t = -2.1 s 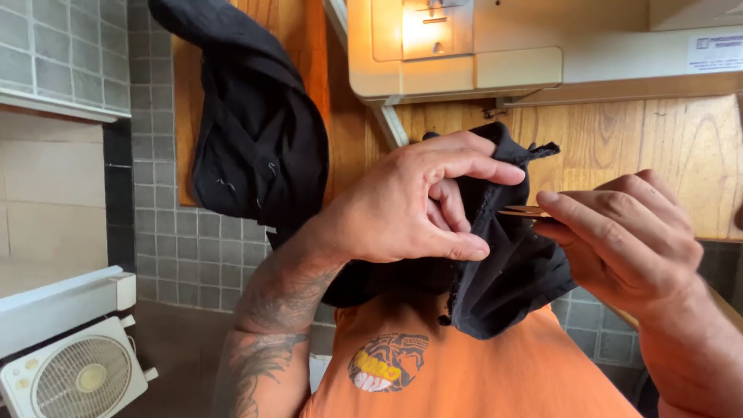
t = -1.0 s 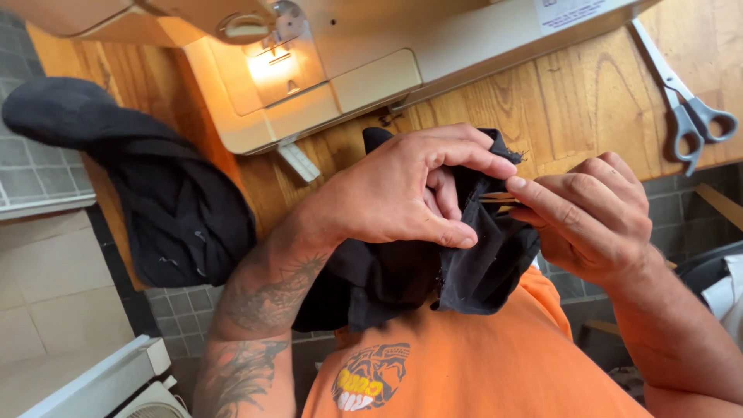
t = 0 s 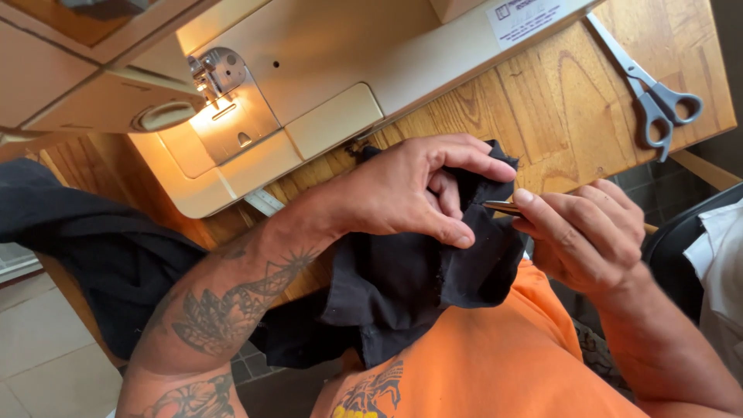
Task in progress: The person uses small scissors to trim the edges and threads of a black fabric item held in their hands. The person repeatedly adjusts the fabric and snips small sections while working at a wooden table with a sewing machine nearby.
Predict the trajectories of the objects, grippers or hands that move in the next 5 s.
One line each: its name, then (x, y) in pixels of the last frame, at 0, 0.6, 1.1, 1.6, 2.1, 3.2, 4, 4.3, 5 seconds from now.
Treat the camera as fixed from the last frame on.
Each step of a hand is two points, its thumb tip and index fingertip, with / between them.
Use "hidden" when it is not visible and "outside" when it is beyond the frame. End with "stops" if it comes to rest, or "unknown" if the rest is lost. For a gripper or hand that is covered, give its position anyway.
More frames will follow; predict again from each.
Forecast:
black collared shirt: (420, 255) (422, 256) (418, 258) (420, 265) (421, 266) (418, 267) stops
left hand: (470, 245)/(508, 177) (472, 243)/(510, 184) (471, 243)/(507, 181) (472, 245)/(511, 185) (471, 248)/(512, 188) (470, 249)/(513, 194) stops
right hand: (525, 219)/(520, 194) (520, 219)/(512, 196) (517, 221)/(513, 198) (521, 225)/(514, 201) (526, 215)/(512, 202) (527, 215)/(508, 207) (526, 218)/(522, 198) (527, 223)/(519, 203) (524, 223)/(511, 206)

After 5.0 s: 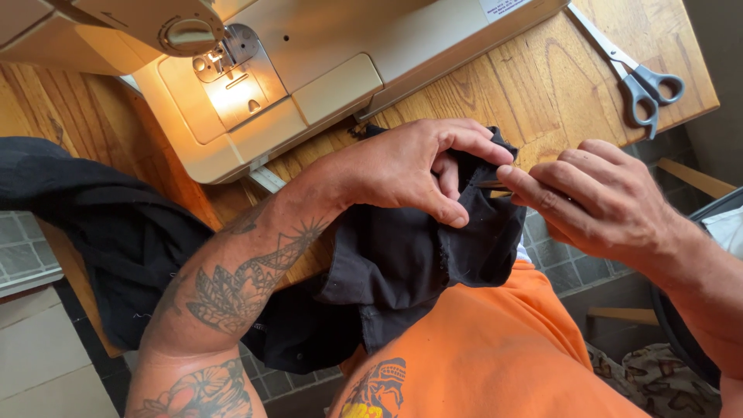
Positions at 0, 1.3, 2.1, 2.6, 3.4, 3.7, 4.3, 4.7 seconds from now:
black collared shirt: (416, 242) (468, 221) (472, 219) (472, 217) (468, 239) (458, 253) (451, 224) (447, 253)
small blue-handled thread snips: (506, 187) (561, 160) (604, 164) (607, 137) (581, 97) (596, 94) (621, 98) (591, 104)
left hand: (465, 223)/(509, 164) (513, 251)/(474, 202) (520, 279)/(469, 295) (510, 279)/(462, 292) (568, 219)/(539, 168) (530, 216)/(547, 163) (566, 231)/(534, 160) (506, 230)/(547, 175)
right hand: (518, 191)/(505, 170) (523, 171)/(528, 184) (556, 172)/(561, 191) (549, 145)/(560, 167) (537, 102)/(540, 137) (559, 107)/(557, 136) (586, 105)/(558, 127) (557, 109)/(545, 137)

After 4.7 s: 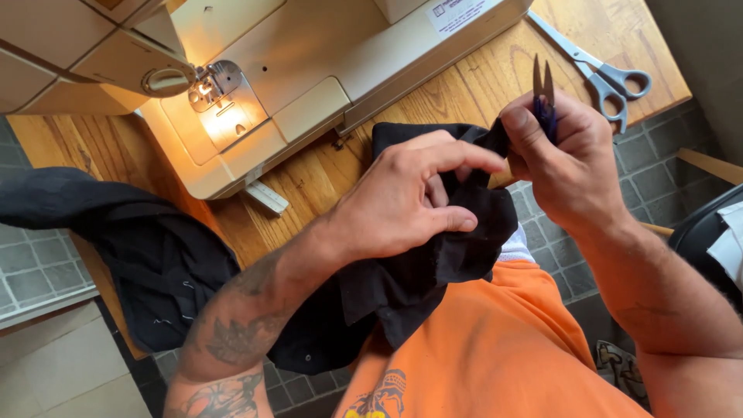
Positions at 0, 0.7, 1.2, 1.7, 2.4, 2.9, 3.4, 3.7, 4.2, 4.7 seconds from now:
small blue-handled thread snips: (543, 102) (513, 175) (510, 176) (513, 184) (507, 183) (524, 192) (527, 187) (521, 189) stops
left hand: (474, 225)/(504, 171) (485, 226)/(503, 149) (488, 223)/(510, 150) (483, 224)/(507, 150) (482, 227)/(509, 156) stops
right hand: (511, 109)/(507, 135) (519, 180)/(511, 149) (512, 174)/(506, 153) (517, 185)/(514, 165) (529, 178)/(507, 165) (527, 198)/(520, 173) (526, 188)/(526, 166) (520, 193)/(520, 169) (515, 193)/(515, 169) (522, 193)/(519, 164)

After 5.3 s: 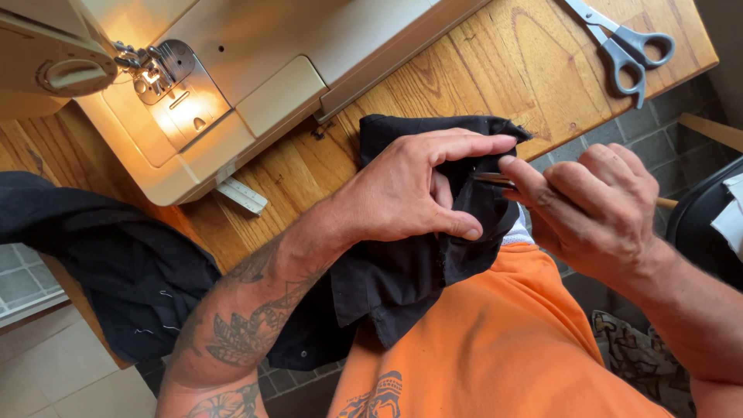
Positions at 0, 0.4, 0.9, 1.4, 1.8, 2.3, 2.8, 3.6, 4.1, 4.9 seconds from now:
black collared shirt: (412, 250) (411, 252) (413, 251) (412, 250) (413, 250) (412, 251) (413, 253) (455, 224) (431, 223) (432, 211)
small blue-handled thread snips: (511, 181) (505, 183) (516, 186) (515, 186) (511, 185) (510, 187) (585, 166) (623, 172) (520, 75) (543, 82)
left hand: (476, 230)/(513, 145) (475, 236)/(515, 150) (475, 237)/(515, 148) (476, 237)/(515, 148) (476, 236)/(516, 149) (476, 239)/(516, 149) (475, 242)/(519, 140) (524, 205)/(495, 211) (469, 144)/(466, 115) (495, 143)/(508, 67)
right hand: (521, 180)/(507, 160) (508, 184)/(504, 165) (517, 189)/(515, 162) (535, 181)/(511, 162) (525, 179)/(507, 162) (526, 187)/(508, 168) (529, 170)/(540, 144) (537, 153)/(581, 152) (482, 67)/(494, 72) (534, 98)/(542, 58)

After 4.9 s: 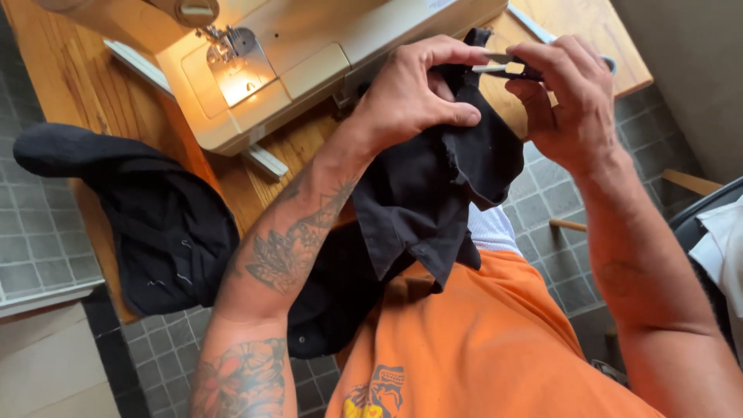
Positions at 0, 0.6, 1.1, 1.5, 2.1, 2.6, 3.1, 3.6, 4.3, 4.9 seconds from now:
small blue-handled thread snips: (514, 67) (507, 62) (496, 70) stops
left hand: (480, 121)/(489, 60) (482, 113)/(484, 45) (483, 117)/(490, 49) (480, 116)/(488, 48) (480, 119)/(488, 50) (483, 119)/(489, 52) (482, 119)/(491, 51) (480, 120)/(492, 55) stops
right hand: (508, 79)/(513, 50) (505, 65)/(498, 43) (500, 72)/(489, 55) (509, 70)/(497, 51) (509, 68)/(496, 53) (505, 69)/(493, 55) (508, 71)/(494, 56) (505, 71)/(490, 57) (508, 68)/(494, 57) (510, 54)/(491, 58)

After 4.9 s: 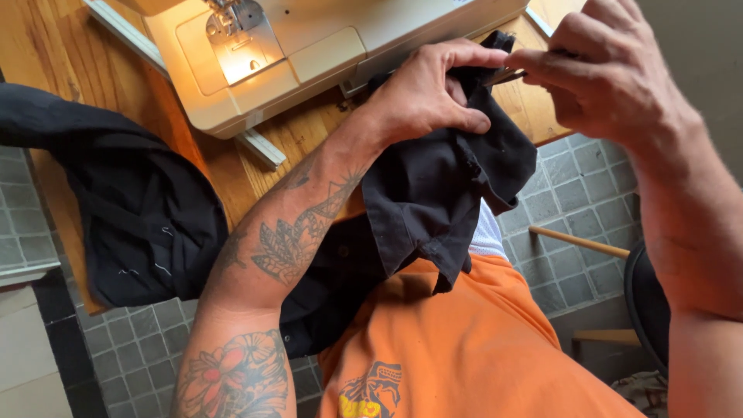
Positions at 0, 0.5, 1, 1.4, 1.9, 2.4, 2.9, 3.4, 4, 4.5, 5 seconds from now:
small blue-handled thread snips: (515, 72) (506, 71) (498, 74) (502, 71) (501, 73) (499, 73) (500, 74) (500, 75) (503, 71) (533, 68) (519, 90)
left hand: (488, 127)/(511, 62) (486, 130)/(505, 59) (486, 133)/(507, 68) (489, 135)/(498, 62) (486, 137)/(506, 64) (485, 137)/(505, 62) (485, 141)/(506, 62) (481, 140)/(517, 60) (485, 140)/(514, 64) (496, 132)/(504, 93) (488, 140)/(508, 84)
right hand: (527, 60)/(508, 61) (567, 54)/(494, 61) (569, 56)/(484, 60) (567, 56)/(497, 57) (568, 43)/(486, 54) (564, 50)/(483, 56) (555, 39)/(476, 51) (550, 70)/(484, 59) (553, 63)/(485, 62) (557, 60)/(534, 51) (544, 77)/(512, 68)

